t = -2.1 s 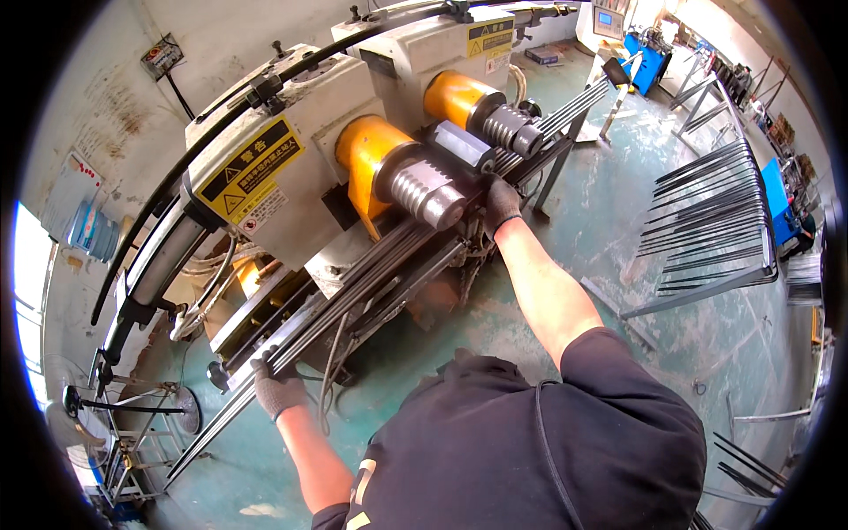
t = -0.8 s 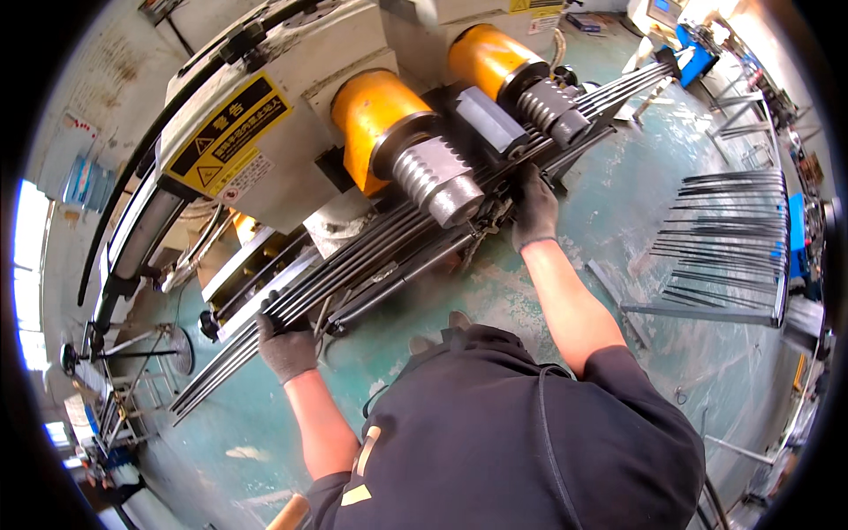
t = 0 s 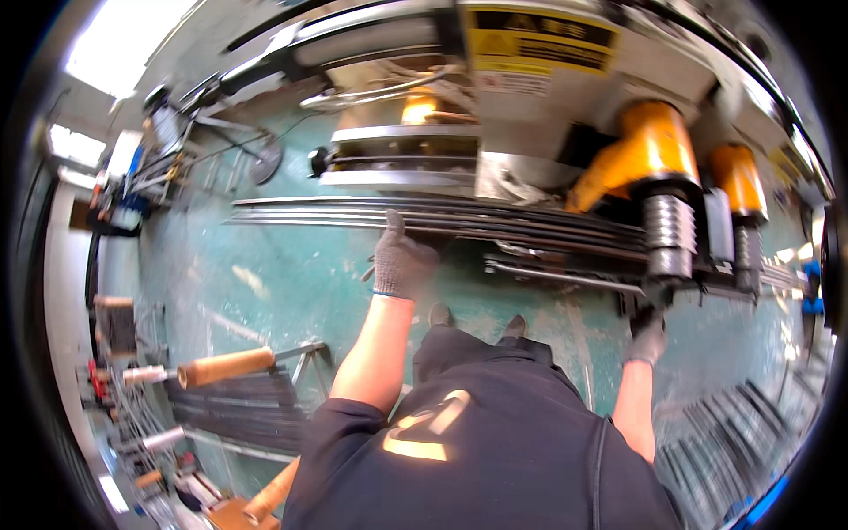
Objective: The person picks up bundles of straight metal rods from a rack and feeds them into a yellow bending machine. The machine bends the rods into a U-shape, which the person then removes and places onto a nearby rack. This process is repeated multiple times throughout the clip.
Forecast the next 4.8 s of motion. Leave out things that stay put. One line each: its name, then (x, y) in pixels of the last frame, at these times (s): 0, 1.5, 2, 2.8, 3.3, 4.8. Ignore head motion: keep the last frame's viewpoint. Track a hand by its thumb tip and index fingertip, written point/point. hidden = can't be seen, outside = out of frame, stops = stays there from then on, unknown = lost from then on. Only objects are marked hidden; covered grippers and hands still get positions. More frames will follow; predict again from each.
bundle of metal rods: (596, 238) (552, 218) (545, 218) (586, 234) (607, 277) (607, 277)
left hand: (388, 210)/(425, 200) (233, 207)/(244, 196) (234, 208)/(244, 198) (222, 212)/(239, 202) (360, 279)/(377, 277) (413, 277)/(419, 278)
right hand: (660, 308)/(651, 304) (560, 355)/(553, 363) (559, 350)/(553, 357) (542, 347)/(538, 357) (565, 337)/(567, 342) (597, 361)/(597, 363)

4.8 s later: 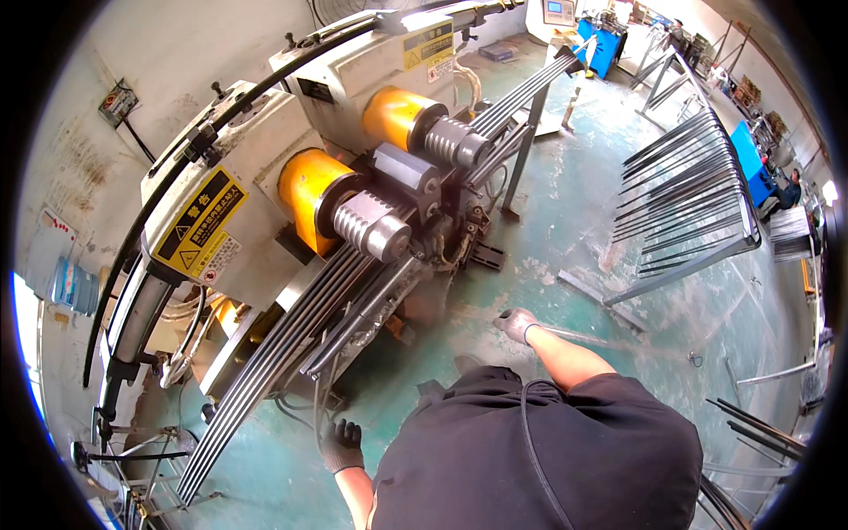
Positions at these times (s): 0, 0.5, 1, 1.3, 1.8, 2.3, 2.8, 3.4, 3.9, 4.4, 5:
bundle of metal rods: (417, 212) (428, 209) (445, 204) (447, 190) (445, 185) (424, 211) (419, 205) (421, 214) (418, 221) (422, 217) (482, 236)
left hand: (327, 425)/(331, 422) (169, 414)/(178, 392) (125, 143)/(146, 144) (317, 33)/(296, 35) (301, 78)/(287, 69) (278, 37)/(265, 34) outside (287, 5)/(270, 1) (302, 1)/(264, 2) (264, 23)/(258, 28) (170, 462)/(157, 444)
right hand: (496, 322)/(502, 321) (474, 234)/(473, 233) (445, 180)/(429, 186) (438, 162)/(426, 167) (432, 167)/(433, 175) (424, 163)/(414, 167) (429, 167)/(421, 164) (435, 177)/(432, 178) (431, 180)/(425, 178) (429, 192)/(421, 175) (477, 195)/(461, 202)

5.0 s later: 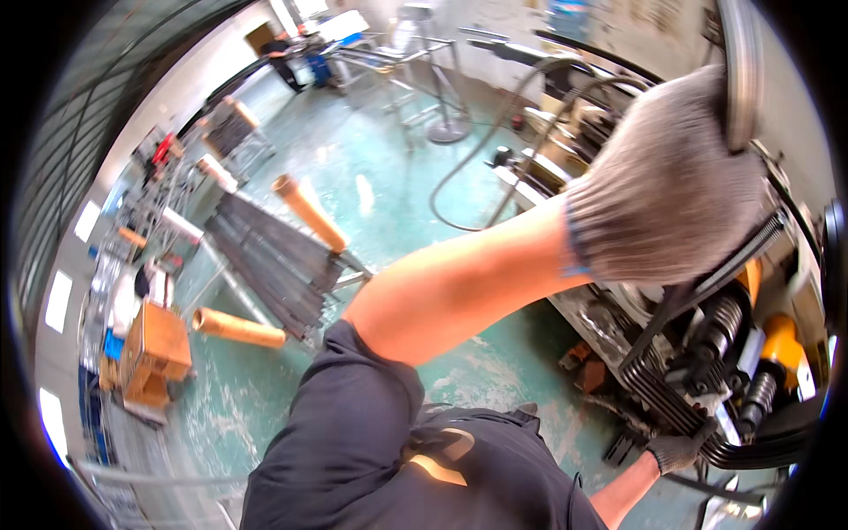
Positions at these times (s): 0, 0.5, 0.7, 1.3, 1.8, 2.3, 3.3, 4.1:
bundle of metal rods: (689, 427) (434, 312) (326, 295) (120, 365) (98, 486) hidden hidden hidden
left hand: (725, 166)/(729, 160) (194, 324)/(184, 307) (173, 401)/(162, 392) outside outside outside (198, 307)/(201, 310) (193, 318)/(197, 320)
right hand: (716, 422)/(710, 409) (529, 231)/(517, 235) (393, 198)/(396, 202) (121, 288)/(121, 275) unknown

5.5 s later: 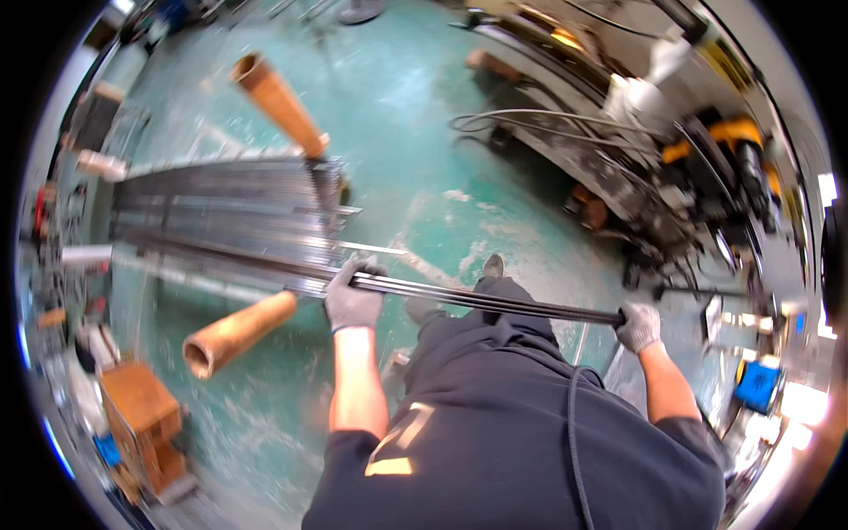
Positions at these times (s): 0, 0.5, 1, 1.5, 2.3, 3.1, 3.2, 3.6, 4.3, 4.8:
bundle of metal rods: (371, 282) (476, 231) (593, 186) (641, 189) (665, 188) (676, 201) (675, 201) (671, 205) (664, 189) (648, 167)
left hand: (353, 259)/(356, 261) (494, 154)/(492, 149) (621, 37)/(620, 34) (586, 24)/(591, 32) (607, 51)/(612, 60) (615, 42)/(621, 48) (614, 44)/(620, 50) (635, 70)/(642, 75) (659, 89)/(659, 95) (523, 4)/(533, 19)
right hand: (620, 317)/(624, 317) (652, 296)/(647, 289) (717, 282)/(714, 277) (734, 235)/(731, 233) (728, 206)/(725, 204) (745, 217)/(733, 207) (742, 213)/(730, 208) (743, 229)/(734, 220) (708, 238)/(698, 234) (657, 272)/(647, 275)

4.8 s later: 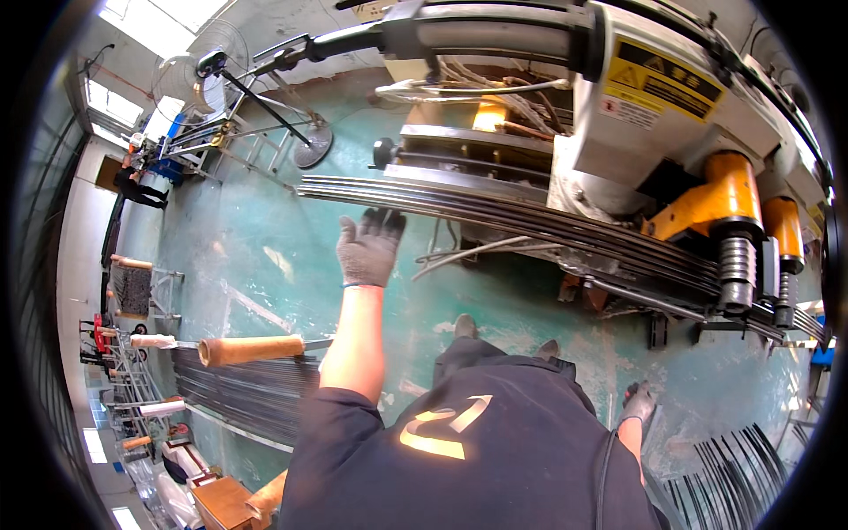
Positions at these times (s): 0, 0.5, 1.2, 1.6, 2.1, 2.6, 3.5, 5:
bundle of metal rods: (623, 246) (513, 215) (571, 231) (628, 239) (698, 279) (698, 279) (698, 279) (716, 290)
left hand: (341, 217)/(374, 206) (289, 178)/(316, 171) (296, 176)/(321, 168) (283, 196)/(309, 189) (474, 281)/(479, 289) (481, 287)/(471, 290) (504, 276)/(507, 280) unknown
right hand: (647, 379)/(635, 385) (591, 386)/(582, 395) (580, 357)/(576, 371) (577, 364)/(579, 372) (611, 356)/(614, 357) (616, 388)/(616, 394) (647, 384)/(647, 387) (754, 273)/(753, 263)

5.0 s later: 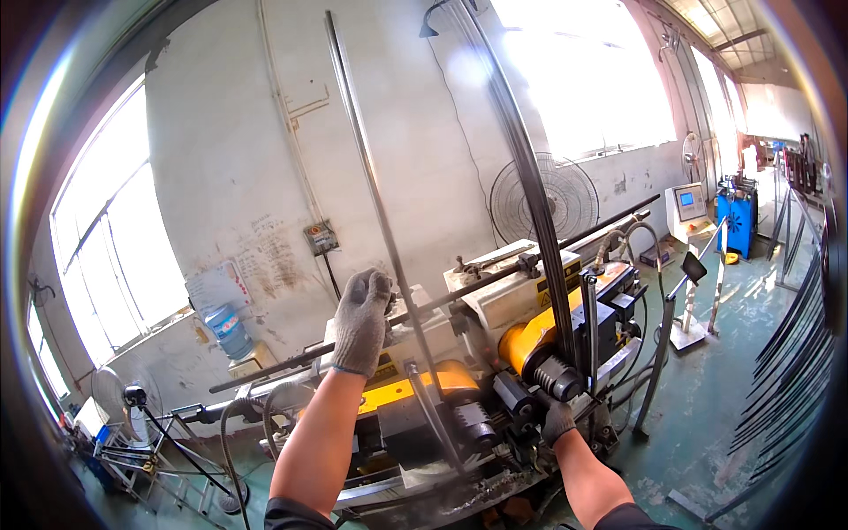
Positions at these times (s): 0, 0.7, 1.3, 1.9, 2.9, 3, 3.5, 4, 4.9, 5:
bundle of metal rods: (519, 435) (519, 431) (518, 430) (517, 432) (524, 422) (529, 419) (487, 507) outside hidden hidden
left hand: (380, 273)/(386, 276) (397, 253)/(399, 258) (402, 249)/(395, 257) (391, 269)/(385, 266) (379, 293)/(376, 290) (399, 276)/(397, 274) (263, 449)/(257, 442) unknown
right hand: (540, 392)/(537, 388) (536, 391)/(531, 388) (533, 392)/(531, 387) (535, 401)/(531, 399) (532, 401)/(521, 405) (542, 392)/(531, 397) (532, 437)/(524, 442) outside unknown

